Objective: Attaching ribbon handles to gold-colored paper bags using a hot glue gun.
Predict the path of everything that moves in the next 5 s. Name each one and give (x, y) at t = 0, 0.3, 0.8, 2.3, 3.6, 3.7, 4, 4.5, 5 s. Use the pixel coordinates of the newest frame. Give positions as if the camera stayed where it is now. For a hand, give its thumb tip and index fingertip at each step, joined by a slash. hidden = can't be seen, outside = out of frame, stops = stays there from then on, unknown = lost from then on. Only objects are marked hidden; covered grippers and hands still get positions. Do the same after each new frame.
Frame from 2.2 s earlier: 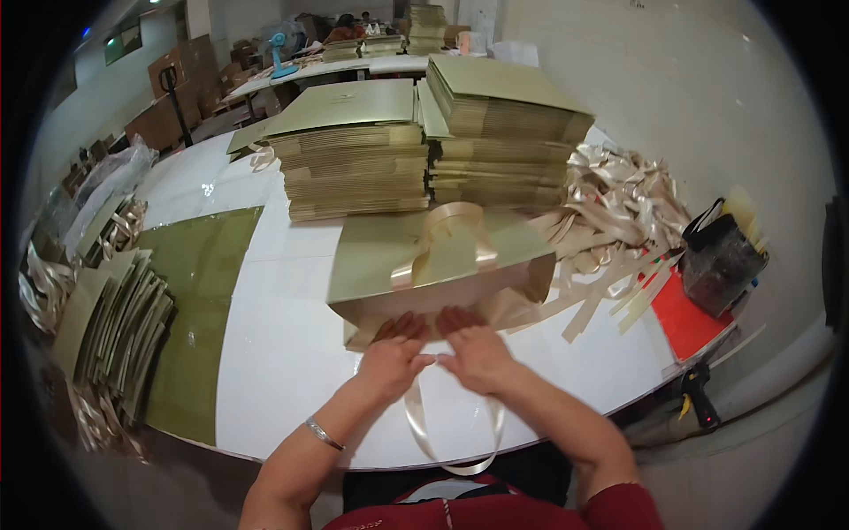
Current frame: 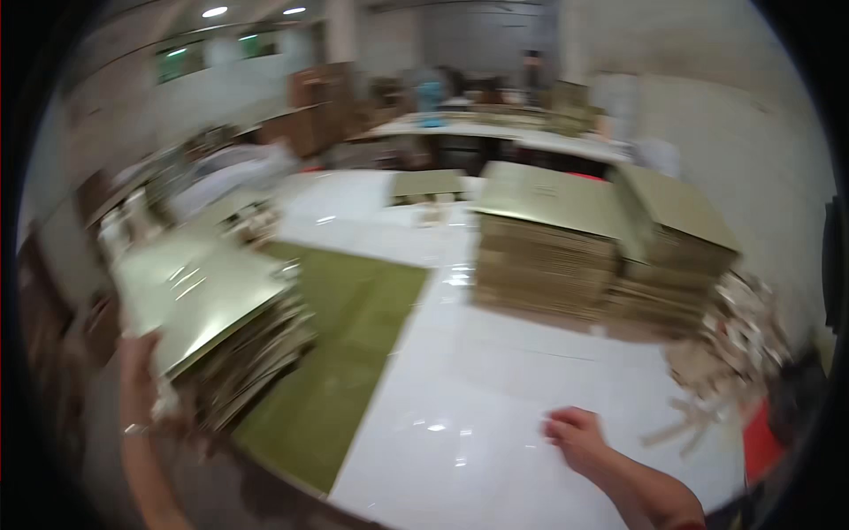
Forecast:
gold paper bag: (196, 291) (207, 289) (222, 304) stops
gold paper bag: (547, 199) (547, 199) (608, 326) (583, 406) (611, 392) (611, 392) (611, 392) (611, 392) (619, 384)
champagne satin ribbon: hidden hidden hidden hidden (701, 438) (694, 441) (610, 467) (583, 500) (610, 495)
left hand: (172, 336)/(174, 327) (201, 349)/(195, 336) (519, 451)/(532, 410) (474, 462)/(470, 453) (627, 494)/(634, 474) (626, 495)/(630, 480) (466, 483)/(462, 494) (448, 422)/(458, 435) (623, 428)/(610, 427)
right hand: (551, 425)/(546, 418) (628, 311)/(637, 285) (570, 422)/(573, 420) (655, 467)/(652, 452) (656, 468)/(647, 456) (649, 470)/(638, 460) (706, 423)/(698, 421) (655, 455)/(644, 462) (636, 449)/(627, 455)

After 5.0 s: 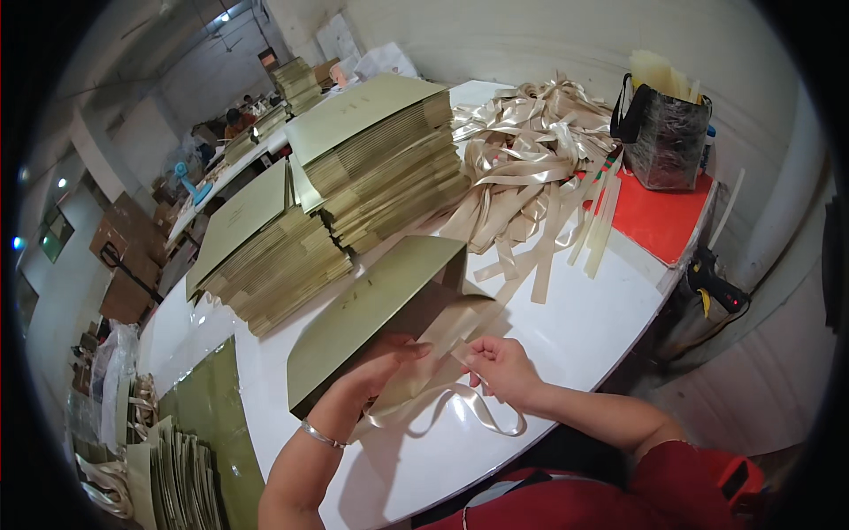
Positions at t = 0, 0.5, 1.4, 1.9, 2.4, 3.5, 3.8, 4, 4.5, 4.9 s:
gold paper bag: (382, 318) (380, 313) (379, 325) (372, 339) (372, 339) (367, 333) (378, 331) (379, 333) (389, 338) (388, 326)
champagne satin ribbon: (478, 408) (453, 406) (431, 411) (482, 394) (445, 418) (398, 525) (417, 524) (420, 519) (398, 516) (398, 516)
left hand: (428, 346)/(427, 348) (427, 330)/(426, 332) (430, 356)/(427, 358) (474, 431)/(449, 355) (466, 521)/(404, 429) (379, 406)/(394, 413) (388, 406)/(404, 415) (389, 409)/(406, 417) (379, 428)/(373, 425) (368, 439)/(366, 431)
right hand: (462, 353)/(464, 362) (448, 341)/(454, 355) (445, 373)/(450, 380) (431, 399)/(425, 400) (413, 479)/(410, 486) (371, 390)/(378, 377) (381, 396)/(383, 383) (391, 412)/(379, 396) (434, 417)/(407, 381) (508, 351)/(509, 346)

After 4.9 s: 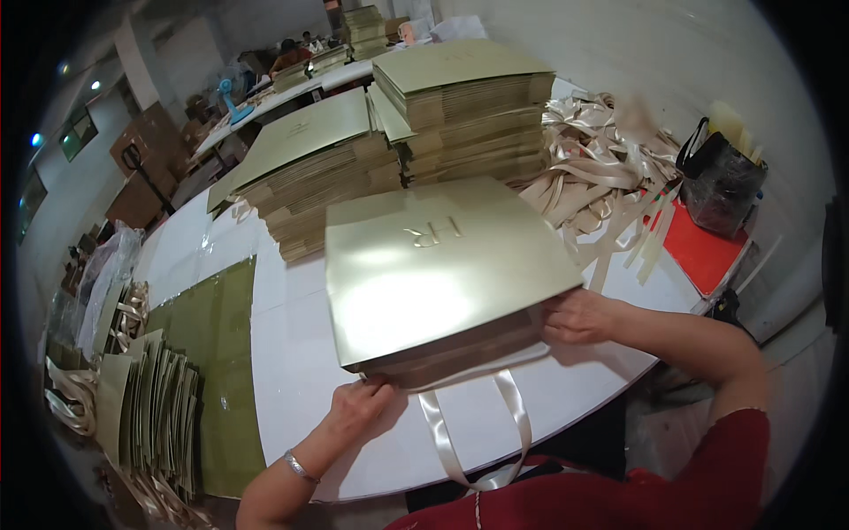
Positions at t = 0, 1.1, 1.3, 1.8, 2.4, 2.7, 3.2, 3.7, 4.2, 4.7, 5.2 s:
champagne satin ribbon: (491, 481) (491, 481) (503, 472) (512, 472) (523, 473) (523, 474) (538, 465) stops
black and yellow hot glue gun: (726, 307) (726, 307) (726, 307) (726, 307) (726, 307) (726, 307) (726, 307) (726, 314) (714, 349) (590, 380) (589, 372)
left hand: (390, 394)/(394, 385) (403, 374)/(400, 381) (403, 374)/(400, 380) (404, 371)/(400, 379) (406, 370)/(401, 376) (411, 372)/(409, 372) (423, 393)/(437, 375) (510, 391)/(511, 350) (510, 395)/(506, 354) (510, 399)/(502, 360) (444, 398)/(437, 388)
right hand: (556, 333)/(557, 328) (484, 393)/(476, 387) (453, 409)/(449, 405) (459, 412)/(453, 409) (465, 417)/(460, 413) (469, 405)/(450, 395) (556, 321)/(555, 315) (720, 323)/(737, 311) (683, 376)/(683, 346) (572, 415)/(572, 399) (581, 414)/(575, 395)

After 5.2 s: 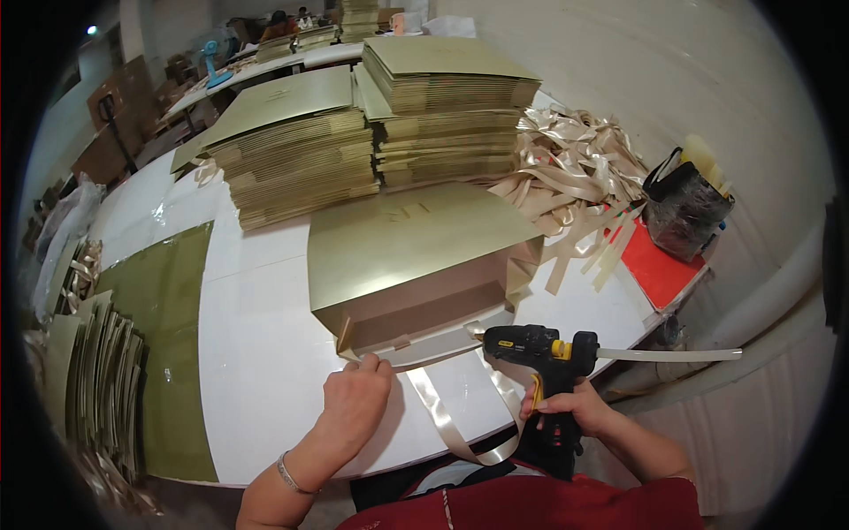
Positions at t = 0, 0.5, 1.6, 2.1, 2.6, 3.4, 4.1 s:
black and yellow hot glue gun: (547, 364) (494, 376) (517, 332) (602, 325) (680, 340) (672, 344) (672, 344)
left hand: (394, 384)/(388, 373) (389, 384)/(389, 380) (401, 393)/(398, 394) (396, 391)/(396, 395) (392, 383)/(388, 386) (400, 350)/(390, 341) (418, 358)/(410, 340)
right hand: (534, 409)/(528, 390) (494, 419)/(485, 403) (524, 377)/(520, 368) (607, 375)/(582, 349) (669, 342)/(664, 346) (444, 349)/(449, 339) (427, 323)/(422, 309)

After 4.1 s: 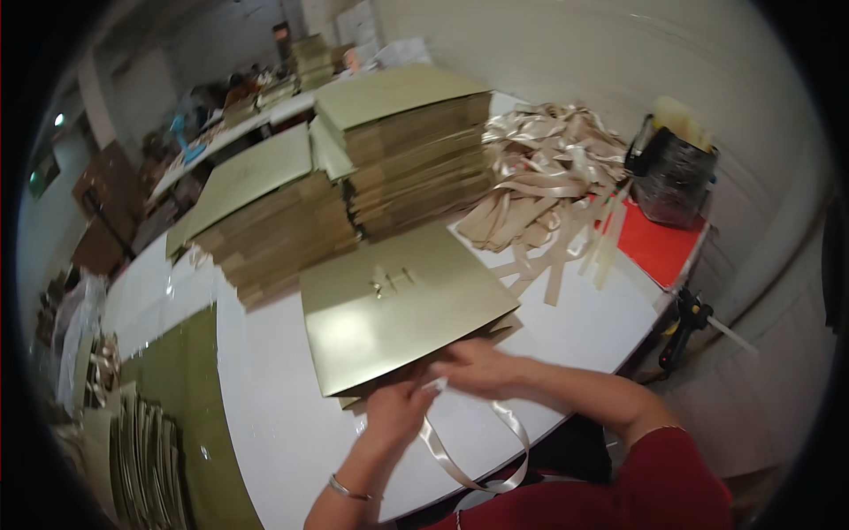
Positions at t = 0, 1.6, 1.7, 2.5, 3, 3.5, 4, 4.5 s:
gold paper bag: (405, 311) (376, 344) (381, 341) (383, 349) (383, 349) (383, 349) (402, 318) (408, 323)
champagne satin ribbon: (501, 485) (448, 488) (440, 489) (362, 279) stops
champagne satin ribbon: hidden hidden hidden (546, 317) (463, 422) (506, 477) (493, 470) (485, 488)
left hand: (433, 396)/(423, 380) (394, 467)/(402, 456) (403, 470)/(412, 459) (519, 446)/(522, 422) (303, 481)/(302, 481) (417, 440)/(412, 434) (443, 336)/(442, 340) (455, 338)/(459, 341)
right hand: (432, 365)/(426, 351) (478, 400)/(455, 401) (476, 405)/(447, 408) (525, 417)/(512, 401) (579, 303)/(572, 304) (481, 394)/(477, 404) (468, 346)/(469, 358) (468, 359)/(468, 372)

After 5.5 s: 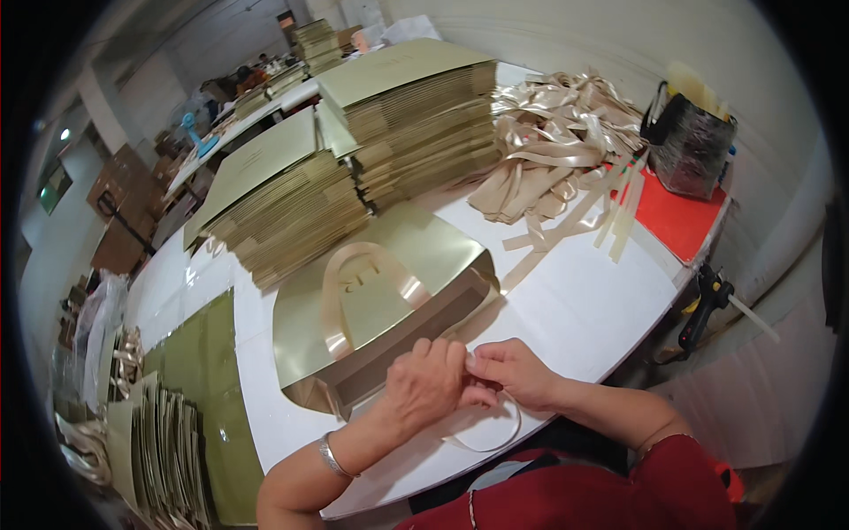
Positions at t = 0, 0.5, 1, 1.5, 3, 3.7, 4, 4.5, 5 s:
gold paper bag: (382, 302) (387, 302) (381, 296) (393, 297) (400, 282) stops
champagne satin ribbon: (497, 444) (481, 486) (472, 487) (469, 486) (510, 465) stops
black and yellow hot glue gun: (708, 295) (708, 295) (708, 295) (708, 295) (708, 295) (705, 297) (684, 317) (549, 362) (546, 355)
left hand: (486, 391)/(458, 355) (389, 415)/(387, 411) (374, 378)/(388, 383) (385, 377)/(398, 389) (393, 386)/(387, 381) (423, 400)/(423, 377) (466, 389)/(458, 349) (474, 395)/(456, 353) (393, 403)/(391, 392)
right hand: (464, 365)/(462, 379) (397, 384)/(391, 376) (363, 352)/(376, 341) (385, 362)/(389, 355) (496, 383)/(493, 365) (690, 297)/(689, 295) (656, 366)/(656, 322) (544, 412)/(535, 383) (552, 410)/(534, 379)

